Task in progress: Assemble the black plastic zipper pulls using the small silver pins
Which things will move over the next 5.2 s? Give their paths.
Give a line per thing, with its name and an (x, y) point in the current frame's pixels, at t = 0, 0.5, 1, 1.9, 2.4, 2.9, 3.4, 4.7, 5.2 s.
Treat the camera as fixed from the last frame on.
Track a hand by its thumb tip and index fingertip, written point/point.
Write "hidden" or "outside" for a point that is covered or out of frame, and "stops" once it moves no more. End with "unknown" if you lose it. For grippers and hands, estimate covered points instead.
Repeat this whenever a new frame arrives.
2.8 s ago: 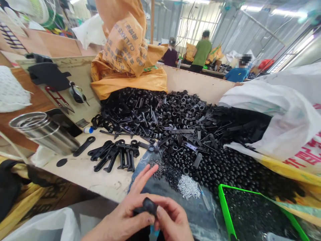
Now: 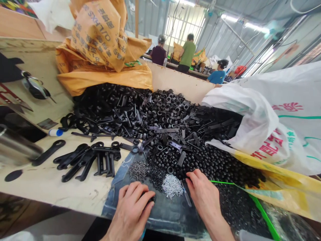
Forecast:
left hand: (148, 197)/(156, 195) (154, 223)/(159, 210) (152, 204)/(155, 198) (151, 197)/(157, 194) (151, 197)/(158, 194) (151, 199)/(159, 190) (155, 198)/(158, 198) (155, 200)/(158, 199) (156, 201)/(157, 201)

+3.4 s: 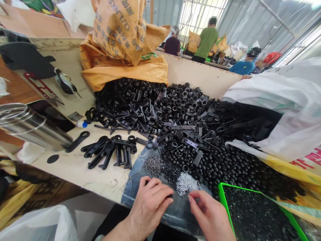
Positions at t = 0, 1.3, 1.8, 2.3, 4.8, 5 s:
left hand: (170, 196)/(174, 195) (171, 197)/(174, 197) (171, 198)/(173, 199) (170, 198)/(171, 200) (102, 179)/(109, 174) (133, 151)/(139, 152)

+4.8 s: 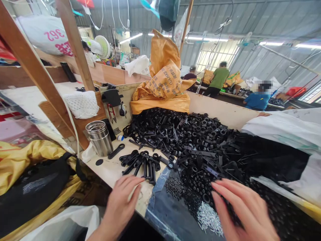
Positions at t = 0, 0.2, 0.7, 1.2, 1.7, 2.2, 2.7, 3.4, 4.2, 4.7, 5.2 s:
black plastic pull with ring end: hidden hidden (155, 159) (163, 161) (165, 187) (161, 181) (159, 188) stops
left hand: (139, 186)/(143, 183) (161, 167)/(165, 169) (155, 164)/(156, 162) (159, 165)/(165, 156) (163, 199)/(168, 195) (174, 197)/(176, 201) (177, 199)/(177, 206) (182, 205)/(180, 214) (186, 209)/(183, 221) (183, 207)/(181, 214) (183, 207)/(180, 214)
right hand: (212, 190)/(208, 181) (194, 176)/(191, 177) (187, 170)/(184, 172) (202, 206)/(198, 205) (192, 200)/(187, 203) (188, 204)/(184, 208) (189, 208)/(186, 207) (189, 209)/(184, 208) (188, 215)/(185, 214) (186, 219)/(183, 213) (188, 215)/(183, 209)

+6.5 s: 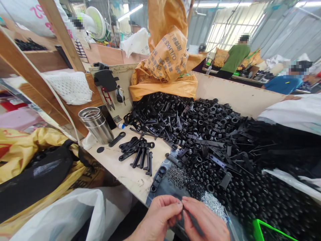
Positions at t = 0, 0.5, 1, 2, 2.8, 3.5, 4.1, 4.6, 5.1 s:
black plastic pull with ring end: (159, 179) (159, 179) (164, 177) (172, 199) (172, 197) (176, 207) (175, 205) stops

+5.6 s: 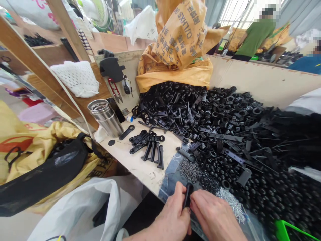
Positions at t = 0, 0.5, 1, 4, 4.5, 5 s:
black plastic pull with ring end: (188, 196) (187, 189) (185, 194) (199, 194) (201, 196) (206, 213)
left hand: (187, 213)/(189, 199) (197, 202)/(185, 197) (192, 207)/(189, 192) (209, 194)/(207, 197) (209, 201)/(211, 203) (209, 220)/(209, 208)
right hand: (198, 200)/(196, 210) (188, 205)/(188, 204) (211, 173)/(204, 165) unknown

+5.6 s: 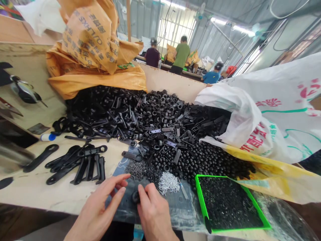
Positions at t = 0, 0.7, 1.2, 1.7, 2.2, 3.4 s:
black plastic pull with ring end: (136, 197) (147, 194) (148, 193) (148, 192) (151, 193) hidden
left hand: (124, 188)/(128, 176) (141, 195)/(151, 194) (144, 193)/(153, 194) (143, 194)/(152, 183) (151, 191)/(156, 189) (152, 194)/(155, 196)
right hand: (144, 198)/(138, 186) (181, 174)/(182, 176) (154, 194)/(150, 191) (150, 197)/(150, 191) (167, 195)/(166, 198) (158, 196)/(153, 192)

